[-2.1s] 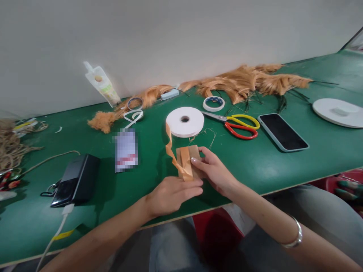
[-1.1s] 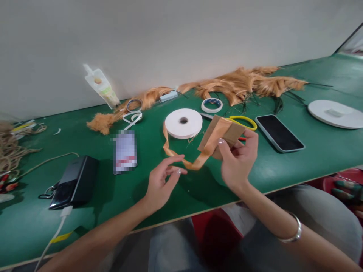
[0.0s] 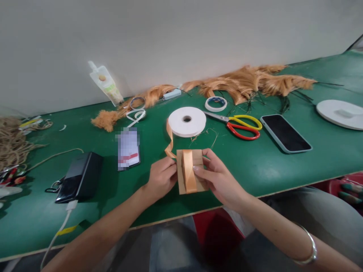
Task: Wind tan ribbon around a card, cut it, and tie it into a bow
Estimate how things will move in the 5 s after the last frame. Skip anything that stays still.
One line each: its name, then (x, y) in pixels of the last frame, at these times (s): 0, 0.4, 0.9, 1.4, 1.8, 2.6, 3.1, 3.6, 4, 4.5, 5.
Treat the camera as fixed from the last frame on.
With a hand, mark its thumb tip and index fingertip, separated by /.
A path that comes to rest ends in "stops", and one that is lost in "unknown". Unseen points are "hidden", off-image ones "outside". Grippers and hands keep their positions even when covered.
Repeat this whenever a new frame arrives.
brown cardboard card: (191, 172) (190, 182) (188, 187) (189, 183) (189, 179) (189, 175) (187, 180) (188, 181) (188, 181) (184, 186) (181, 188)
tan satin ribbon: (188, 166) (184, 172) (181, 175) (182, 168) (182, 169) (181, 163) (183, 168) (182, 168) (182, 167) (179, 173) (177, 179)
left hand: (180, 166)/(178, 175) (175, 158)/(178, 162) (176, 158)/(180, 158) (174, 163)/(179, 155) (183, 160)/(175, 151) (185, 158)/(181, 157) (180, 153)/(183, 155) (185, 167)/(185, 153) (185, 167)/(181, 148) (184, 173)/(181, 146) (180, 174)/(180, 147)
right hand: (192, 166)/(197, 160) (188, 176)/(194, 168) (185, 181)/(189, 172) (187, 178)/(190, 169) (190, 170)/(191, 157) (187, 177)/(181, 175) (184, 181)/(187, 182) (185, 181)/(181, 169) (186, 174)/(184, 160) (193, 163)/(177, 169) (194, 166)/(179, 168)

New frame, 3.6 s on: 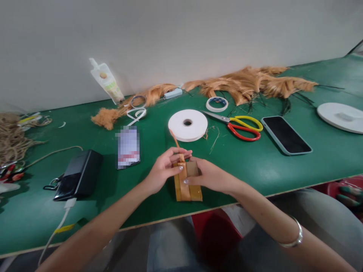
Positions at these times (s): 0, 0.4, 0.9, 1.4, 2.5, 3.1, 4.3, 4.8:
brown cardboard card: (188, 181) (188, 181) (184, 186) (181, 188) (170, 183) (167, 169) (175, 164) (176, 168)
tan satin ribbon: (183, 168) (182, 167) (180, 173) (177, 179) (172, 185) (171, 173) (177, 165) (179, 158)
left hand: (186, 166)/(185, 153) (185, 167)/(181, 148) (184, 173)/(181, 145) (180, 174)/(181, 147) (174, 175)/(178, 157) (153, 167)/(153, 163) (173, 166)/(169, 159) (176, 158)/(172, 146)
right hand: (185, 181)/(181, 169) (186, 174)/(184, 160) (194, 163)/(177, 168) (194, 166)/(180, 168) (183, 169)/(176, 165) (184, 166)/(186, 164) (180, 153)/(187, 157) (173, 169)/(185, 166)

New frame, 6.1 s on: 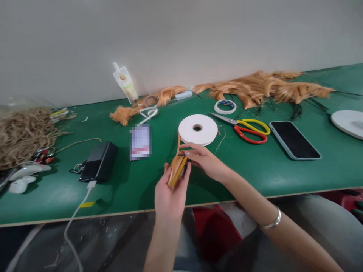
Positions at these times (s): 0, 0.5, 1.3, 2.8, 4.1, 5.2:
brown cardboard card: (177, 171) (176, 171) (174, 172) (160, 166) (159, 165) (151, 159)
tan satin ribbon: (176, 162) (175, 162) (175, 164) (163, 157) (157, 166) (156, 155)
left hand: (169, 170)/(168, 164) (168, 169)/(166, 164) (168, 169)/(163, 164) (153, 171)/(152, 169) (161, 177)/(148, 166) (150, 165)/(149, 164)
right hand: (185, 153)/(180, 149) (186, 163)/(181, 158) (186, 163)/(172, 160) (191, 152)/(179, 145) (165, 158)/(160, 165) (167, 143)/(168, 138)

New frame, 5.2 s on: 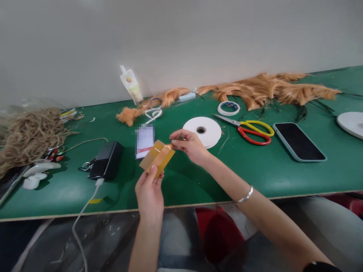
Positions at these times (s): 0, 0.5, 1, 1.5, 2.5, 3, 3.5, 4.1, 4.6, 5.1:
brown cardboard card: (157, 158) (171, 153) (167, 154) (175, 142) (181, 163) (183, 164) (183, 160) (185, 162) (183, 166) (184, 171)
tan satin ribbon: (162, 155) (170, 149) (169, 149) (177, 138) (181, 158) (181, 159) (182, 157) (180, 154) (174, 160) (178, 159)
left hand: (156, 164)/(155, 163) (169, 163)/(170, 159) (167, 163)/(168, 159) (179, 151)/(180, 149) (175, 165)/(175, 155) (179, 169)/(177, 158) (183, 168)/(179, 158) (187, 165)/(177, 149) (181, 166)/(172, 148) (174, 165)/(175, 168)
right hand: (172, 143)/(173, 138) (179, 141)/(177, 136) (178, 144)/(175, 144) (177, 146)/(179, 147) (186, 160)/(175, 163) (191, 166)/(177, 165) (186, 169)/(183, 159) (194, 168)/(190, 160) (196, 162)/(189, 157) (191, 165)/(186, 160)

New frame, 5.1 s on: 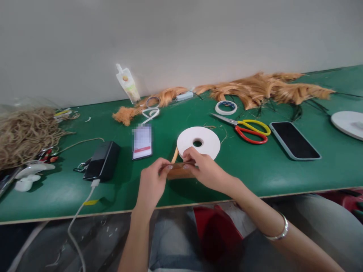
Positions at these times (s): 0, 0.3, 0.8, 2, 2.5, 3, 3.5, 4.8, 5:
brown cardboard card: (181, 171) (169, 164) (168, 173) (174, 188) (176, 171) (177, 178) (172, 181) (181, 178) (181, 181)
white ribbon spool: (198, 144) (198, 145) (198, 134) (198, 134) (198, 134) (198, 134) (199, 144) (192, 122) (192, 122)
tan satin ribbon: (175, 159) (172, 166) (170, 163) (173, 176) (176, 163) (177, 171) (171, 172) (179, 168) (178, 169)
left hand: (170, 165)/(172, 168) (157, 164)/(157, 168) (156, 173)/(154, 176) (179, 168)/(167, 166) (173, 164)/(171, 161) (180, 158)/(176, 152) (179, 163)/(171, 152) (170, 162)/(183, 165) (181, 165)/(181, 158)
right hand: (188, 164)/(183, 160) (193, 164)/(191, 162) (178, 166)/(179, 162) (189, 180)/(181, 179) (182, 174)/(177, 177) (179, 177)/(177, 170) (192, 164)/(196, 160) (186, 182)/(184, 183) (184, 185)/(182, 176)

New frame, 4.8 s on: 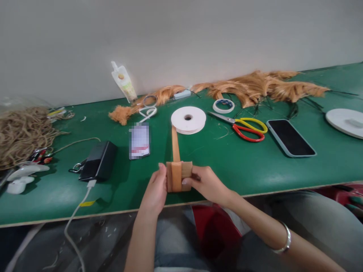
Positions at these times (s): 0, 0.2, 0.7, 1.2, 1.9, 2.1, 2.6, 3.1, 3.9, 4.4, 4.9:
brown cardboard card: (179, 177) (179, 180) (179, 181) (181, 167) (180, 173) (180, 173) (180, 168) (180, 175) (174, 186) (181, 191) (187, 172)
white ribbon spool: (188, 118) (188, 118) (188, 118) (188, 118) (188, 118) (188, 118) (188, 118) (188, 118) (191, 134) (196, 119) (196, 119)
tan satin ribbon: (176, 166) (176, 168) (176, 170) (178, 161) (177, 166) (177, 166) (177, 162) (179, 169) (172, 175) (176, 176) (184, 164)
left hand: (167, 160)/(181, 164) (179, 164)/(179, 156) (181, 163)/(174, 152) (170, 157)/(174, 155) (181, 159)/(170, 147) (180, 159)/(168, 147) (174, 159)/(173, 155) (180, 159)/(172, 150) (179, 169)/(170, 155) (183, 172)/(175, 160) (173, 163)/(176, 158)
right hand: (184, 180)/(182, 181) (182, 184)/(180, 175) (193, 170)/(182, 165) (188, 171)/(185, 172) (191, 171)/(186, 147) (194, 169)/(178, 163) (190, 169)/(180, 168) (185, 174)/(179, 165) (202, 145)/(200, 143) (192, 182)/(183, 181) (192, 175)/(189, 176)

